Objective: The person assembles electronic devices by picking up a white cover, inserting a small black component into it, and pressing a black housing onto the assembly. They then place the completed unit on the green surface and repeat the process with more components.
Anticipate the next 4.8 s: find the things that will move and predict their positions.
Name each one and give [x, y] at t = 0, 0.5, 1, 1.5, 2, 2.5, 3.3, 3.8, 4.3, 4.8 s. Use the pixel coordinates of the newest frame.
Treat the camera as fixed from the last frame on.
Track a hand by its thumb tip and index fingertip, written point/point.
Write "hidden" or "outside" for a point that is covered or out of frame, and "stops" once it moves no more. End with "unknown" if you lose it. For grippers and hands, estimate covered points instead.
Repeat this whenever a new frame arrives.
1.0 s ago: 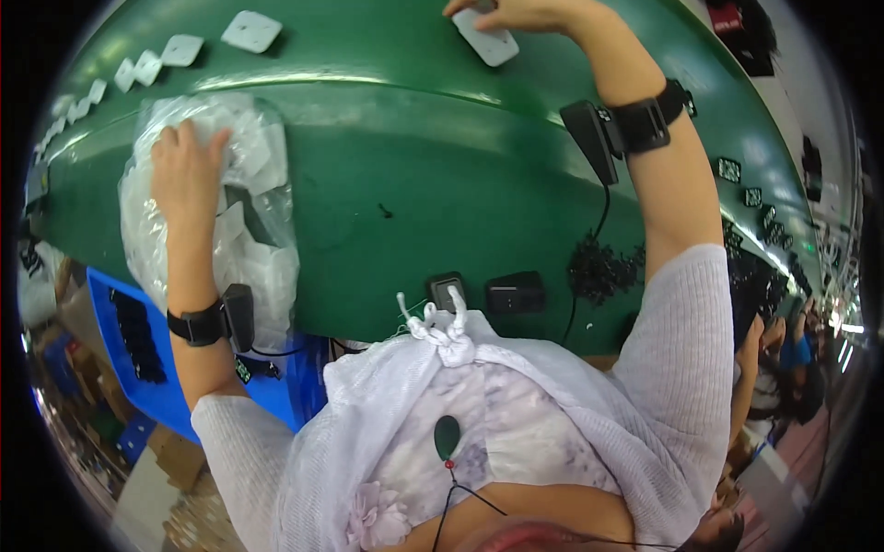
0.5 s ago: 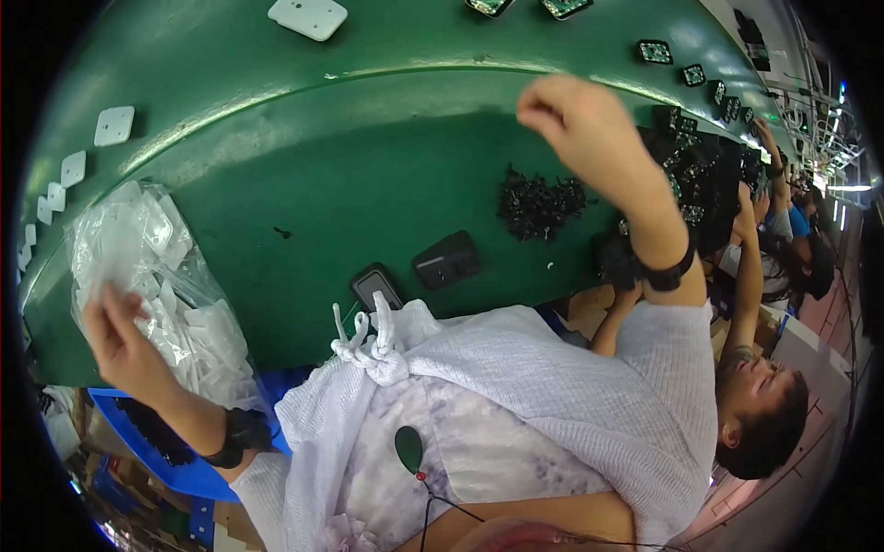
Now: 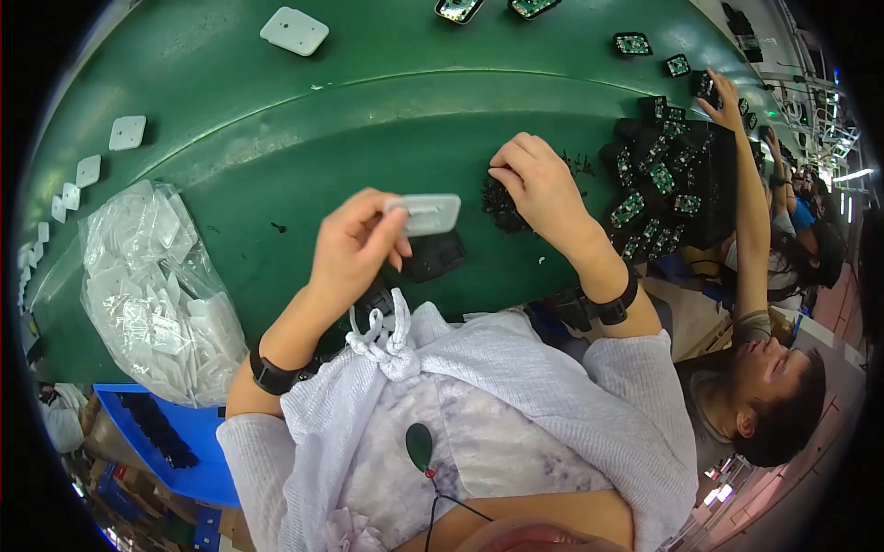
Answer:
white plastic cover: [423, 214] [370, 167] [378, 128] [372, 143] [369, 139] [350, 129] hidden hidden [371, 125] [386, 19]
small black component: hidden [420, 147] [373, 142] [374, 152] [352, 137] [351, 124] hidden hidden hidden hidden
black housing with circuit board: [459, 8] [459, 8] [459, 8] [459, 8] [459, 8] [436, 19] [374, 129] [368, 102] [341, 117] [361, 7]
left hand: [398, 213]/[408, 211] [347, 177]/[356, 171] [371, 157]/[377, 145] [360, 158]/[360, 158] [327, 135]/[335, 126] [355, 139]/[332, 85] [324, 169]/[352, 122] [357, 131]/[336, 104] [349, 159]/[348, 141] [121, 271]/[117, 257]
right hand: [498, 168]/[503, 162] [440, 147]/[436, 136] [389, 142]/[394, 135] [403, 124]/[421, 99] [387, 120]/[400, 99] [442, 10]/outside [406, 143]/[377, 113] [386, 87]/[371, 64] [368, 121]/[351, 83] [383, 4]/outside

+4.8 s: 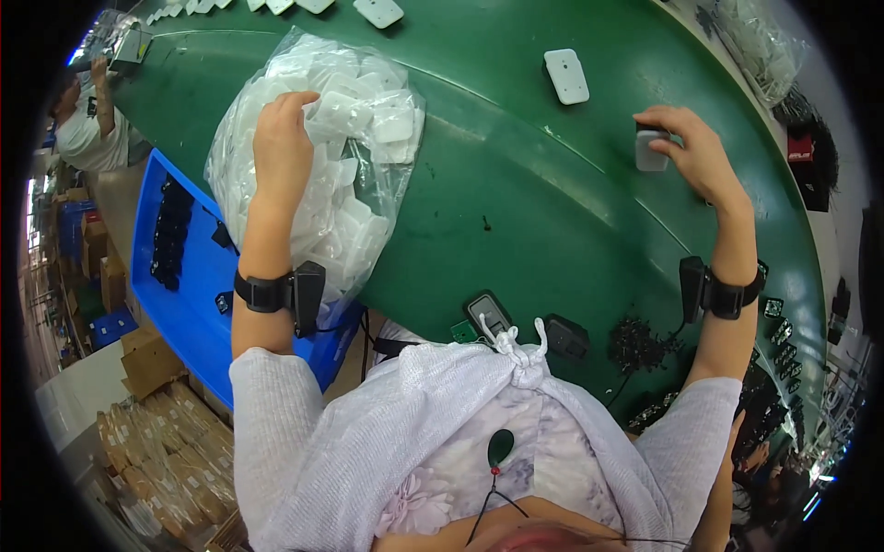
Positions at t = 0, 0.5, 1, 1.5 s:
white plastic cover: [652, 150] [642, 141] [647, 135] [640, 129]
left hand: [303, 106]/[311, 93] [323, 107]/[315, 100] [369, 170]/[380, 135] [477, 323]/[497, 303]
right hand: [661, 141]/[647, 111] [658, 134]/[657, 105] [622, 148]/[607, 119] [513, 359]/[513, 319]

